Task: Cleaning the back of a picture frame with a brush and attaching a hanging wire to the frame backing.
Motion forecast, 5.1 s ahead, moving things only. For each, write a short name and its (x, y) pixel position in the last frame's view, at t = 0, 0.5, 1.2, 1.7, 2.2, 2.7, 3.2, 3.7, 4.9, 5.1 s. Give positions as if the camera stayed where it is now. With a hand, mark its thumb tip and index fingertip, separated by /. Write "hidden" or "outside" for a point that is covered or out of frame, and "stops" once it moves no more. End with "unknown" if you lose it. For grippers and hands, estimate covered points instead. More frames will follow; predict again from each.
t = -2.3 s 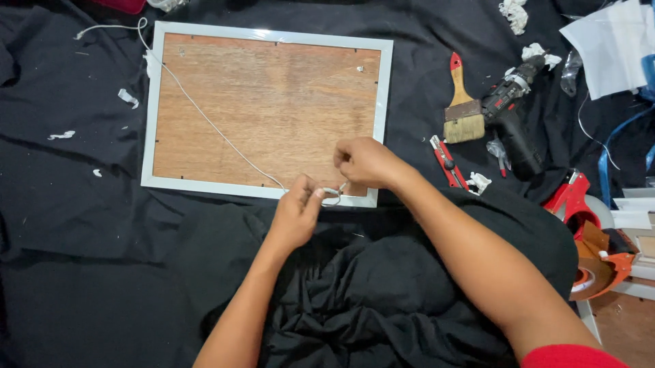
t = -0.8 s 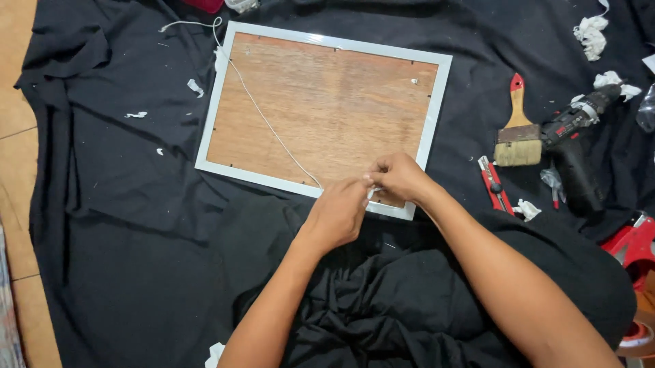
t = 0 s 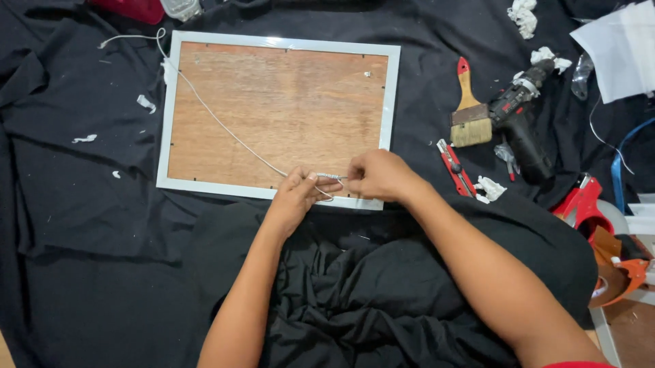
left hand: (312, 174)/(312, 179) (329, 183)/(327, 188) (338, 194)/(332, 200) (331, 195)/(329, 201) (324, 173)/(324, 181) (329, 191)/(326, 197) (344, 199)/(335, 202) (337, 199)/(331, 202) (327, 175)/(332, 186) (322, 175)/(328, 184)
right hand: (352, 187)/(351, 182) (346, 163)/(345, 168) (336, 174)/(332, 175) (342, 184)/(337, 183) (348, 195)/(352, 192) (347, 162)/(346, 168) (338, 179)/(338, 182) (339, 180)/(340, 185) (342, 201)/(351, 182) (352, 184)/(349, 182)

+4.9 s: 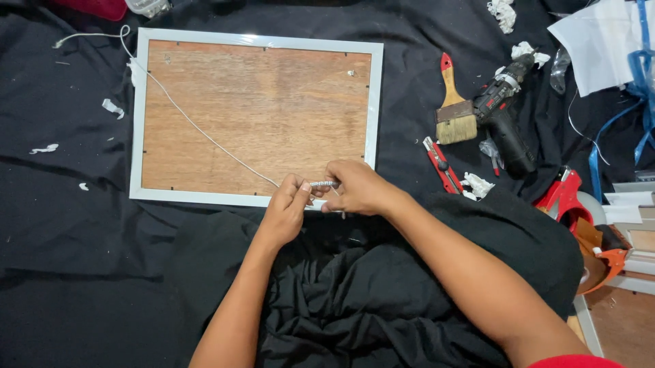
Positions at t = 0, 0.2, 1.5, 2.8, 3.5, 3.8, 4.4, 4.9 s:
left hand: (309, 182)/(314, 193) (304, 182)/(310, 191) (304, 184)/(305, 191) (299, 182)/(303, 187) stops
right hand: (325, 207)/(333, 187) (335, 189)/(331, 187) (332, 188)/(327, 182) (322, 196)/(327, 183) (333, 183)/(333, 183) (343, 189)/(342, 189) (331, 181)/(325, 178) (331, 191)/(329, 184)

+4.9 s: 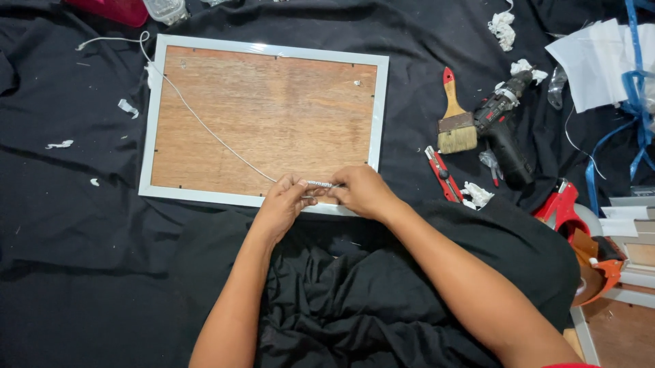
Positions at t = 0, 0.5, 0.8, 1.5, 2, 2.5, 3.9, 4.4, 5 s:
right hand: (334, 192)/(332, 186) (340, 188)/(339, 185) (341, 186)/(339, 188) (340, 180)/(334, 175) (340, 189)/(335, 182) (340, 185)/(339, 188) (339, 184)/(336, 182) (351, 179)/(346, 180) (343, 192)/(344, 194)

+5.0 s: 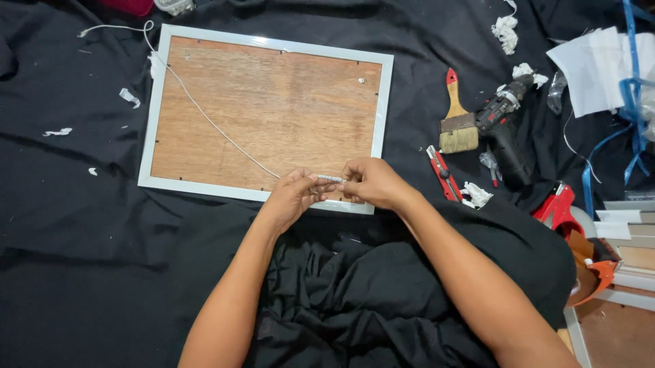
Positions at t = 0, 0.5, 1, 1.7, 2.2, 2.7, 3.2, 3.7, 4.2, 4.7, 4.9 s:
white hanging cord: (216, 128) (215, 128) (218, 130) (221, 129) (229, 135) (240, 145) (246, 157) (266, 180) stops
left hand: (315, 174)/(313, 178) (318, 176)/(316, 180) (322, 178)/(317, 183) (329, 183)/(327, 191) (345, 222)/(343, 213) (344, 225)/(342, 224) (348, 241)/(346, 234) (350, 294)/(347, 287) (282, 225)/(288, 227) (347, 197)/(353, 197) (329, 173)/(324, 170)
right hand: (344, 190)/(344, 192) (355, 182)/(361, 187) (352, 188)/(352, 194) (352, 181)/(349, 188) (348, 197)/(351, 201) (342, 205)/(346, 209) (345, 205)/(346, 209) (357, 181)/(352, 183) (358, 184)/(361, 187) (364, 186)/(361, 181) (375, 189)/(364, 190)

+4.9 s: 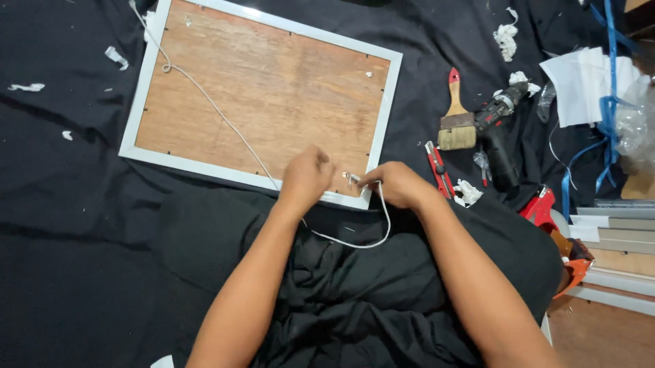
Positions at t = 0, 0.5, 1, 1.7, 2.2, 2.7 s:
left hand: (332, 166)/(325, 163) (349, 175)/(339, 170) (345, 173)/(342, 172) (345, 165)/(343, 170) (347, 177)/(345, 163) (378, 188)/(371, 182)
right hand: (374, 187)/(361, 187) (372, 181)/(371, 174) (356, 186)/(363, 176) (354, 175)/(355, 171) (378, 187)/(378, 182) (384, 185)/(384, 191)

